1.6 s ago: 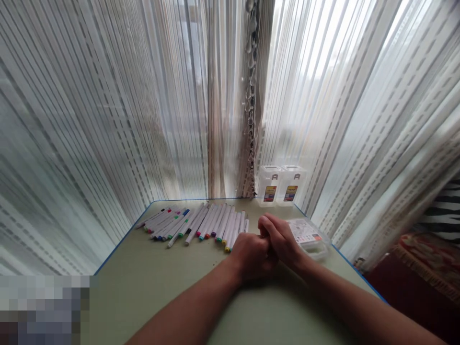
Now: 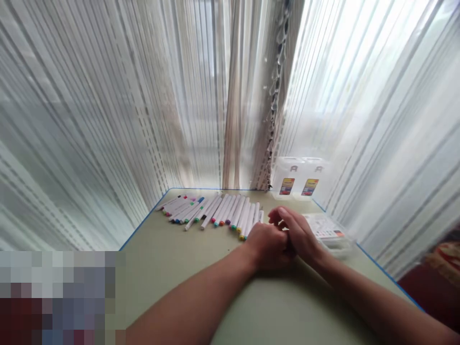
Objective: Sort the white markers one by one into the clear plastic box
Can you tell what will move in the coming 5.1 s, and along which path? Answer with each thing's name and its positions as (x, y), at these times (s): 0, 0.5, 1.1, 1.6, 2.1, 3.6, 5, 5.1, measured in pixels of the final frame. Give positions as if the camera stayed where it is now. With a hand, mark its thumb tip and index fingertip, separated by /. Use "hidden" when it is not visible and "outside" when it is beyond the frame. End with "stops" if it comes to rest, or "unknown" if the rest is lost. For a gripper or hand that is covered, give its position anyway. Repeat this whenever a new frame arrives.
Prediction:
flat clear plastic case with white label: (327, 233) (327, 233) (327, 233) (327, 233) (327, 233) (320, 223) (306, 202) (306, 200)
left hand: (292, 251)/(287, 241) (294, 254)/(286, 241) (295, 254)/(287, 243) (294, 253)/(287, 245) (301, 254)/(303, 238) (306, 235)/(292, 217) (291, 201)/(283, 196) (290, 200)/(284, 197)
right hand: (279, 208)/(272, 222) (278, 210)/(271, 221) (277, 210)/(270, 222) (278, 208)/(271, 222) (312, 196)/(308, 200) (349, 211)/(328, 205) (316, 203)/(316, 195) (317, 203)/(316, 195)

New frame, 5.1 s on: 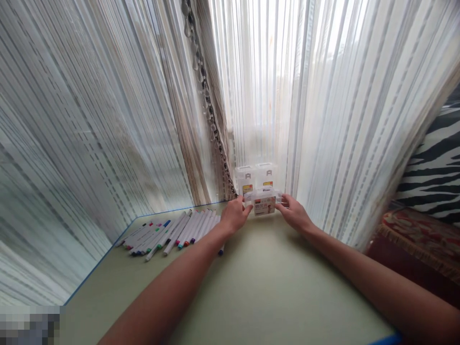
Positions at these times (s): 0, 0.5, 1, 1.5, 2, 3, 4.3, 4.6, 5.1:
tall clear plastic box with colorful label: (247, 184) (247, 184) (246, 186) (239, 184) (222, 193) (199, 248) (230, 252) (227, 254) (224, 257)
left hand: (251, 207)/(247, 204) (251, 202)/(244, 199) (246, 175)/(241, 166) (245, 174)/(232, 163) (222, 165)/(208, 160) (173, 208)/(190, 212) (225, 242)/(226, 230) (227, 243)/(226, 230) (229, 244)/(226, 229)
right hand: (274, 205)/(274, 198) (276, 206)/(279, 195) (277, 205)/(284, 190) (275, 208)/(278, 193) (274, 209)/(276, 195) (224, 219)/(220, 211) (233, 224)/(236, 201) (231, 223)/(227, 211) (227, 227)/(227, 218)

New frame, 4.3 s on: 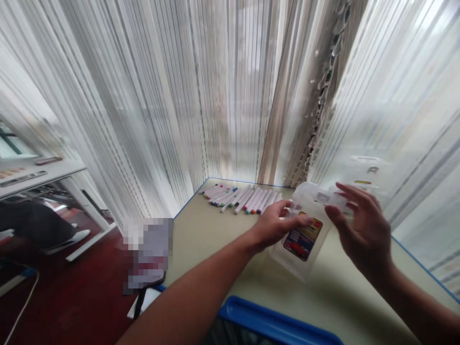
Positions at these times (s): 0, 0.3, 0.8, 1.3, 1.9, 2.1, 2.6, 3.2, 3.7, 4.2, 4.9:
tall clear plastic box with colorful label: (304, 232) (306, 232) (304, 233) (306, 235) (304, 236) (302, 237) (299, 239) (291, 223) (286, 231) (303, 201) (335, 230)
left hand: (315, 220)/(306, 211) (319, 222)/(308, 210) (318, 223)/(307, 209) (319, 223)/(308, 214) (318, 221)/(310, 211) (319, 223)/(312, 213) (321, 231)/(316, 219) (302, 208)/(302, 194) (292, 196)/(295, 210) (294, 201)/(286, 184) (333, 248)/(325, 207)
right hand: (325, 207)/(335, 185) (326, 205)/(326, 191) (323, 207)/(328, 198) (320, 212)/(325, 216) (336, 198)/(334, 184) (333, 195)/(319, 189) (352, 186)/(324, 196) (327, 196)/(317, 192) (330, 216)/(316, 227) (340, 202)/(320, 200) (383, 198)/(354, 206)

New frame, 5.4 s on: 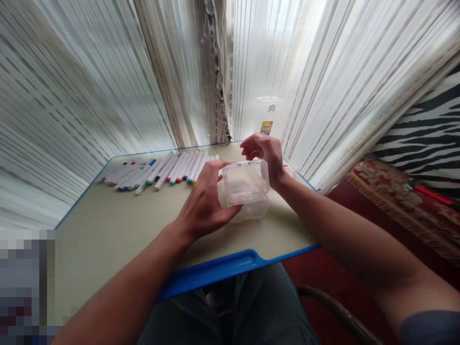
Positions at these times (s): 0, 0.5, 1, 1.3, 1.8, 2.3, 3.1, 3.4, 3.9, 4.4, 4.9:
left hand: (243, 201)/(236, 166) (247, 207)/(234, 170) (249, 218)/(241, 160) (243, 209)/(241, 160) (257, 218)/(237, 152) (243, 207)/(265, 172) (225, 195)/(209, 147) (182, 161)/(185, 158) (202, 161)/(203, 166) (218, 185)/(216, 180) (220, 186)/(212, 181)
right hand: (257, 131)/(243, 149) (246, 137)/(232, 156) (238, 145)/(230, 161) (234, 152)/(229, 165) (231, 157)/(231, 171) unknown

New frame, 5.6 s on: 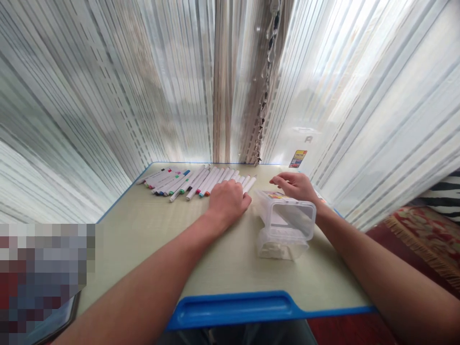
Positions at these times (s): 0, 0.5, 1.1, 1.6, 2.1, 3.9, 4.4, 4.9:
white marker with dark blue ends: (247, 187) (252, 157) (271, 170) (270, 171) (268, 171) (259, 168) stops
left hand: (246, 193)/(239, 196) (244, 174)/(244, 179) (253, 180)/(252, 178) (254, 180)/(255, 177) (251, 180)/(254, 177) (232, 174)/(237, 167) (231, 173)/(237, 166) (241, 172)/(239, 169)
right hand: (274, 178)/(270, 185) (279, 168)/(270, 172) (285, 163)/(277, 162) (284, 165)/(276, 163) (282, 167)/(275, 164) (282, 169)/(282, 167) stops

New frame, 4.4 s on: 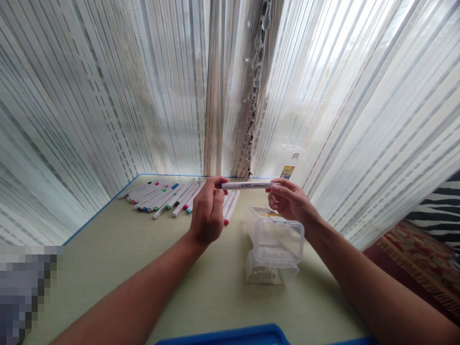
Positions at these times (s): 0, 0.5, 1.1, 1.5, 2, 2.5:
left hand: (220, 190)/(226, 182) (230, 189)/(228, 186) (231, 190)/(229, 186) (230, 190)/(229, 187) (229, 190)/(230, 186) (226, 190)/(227, 185)

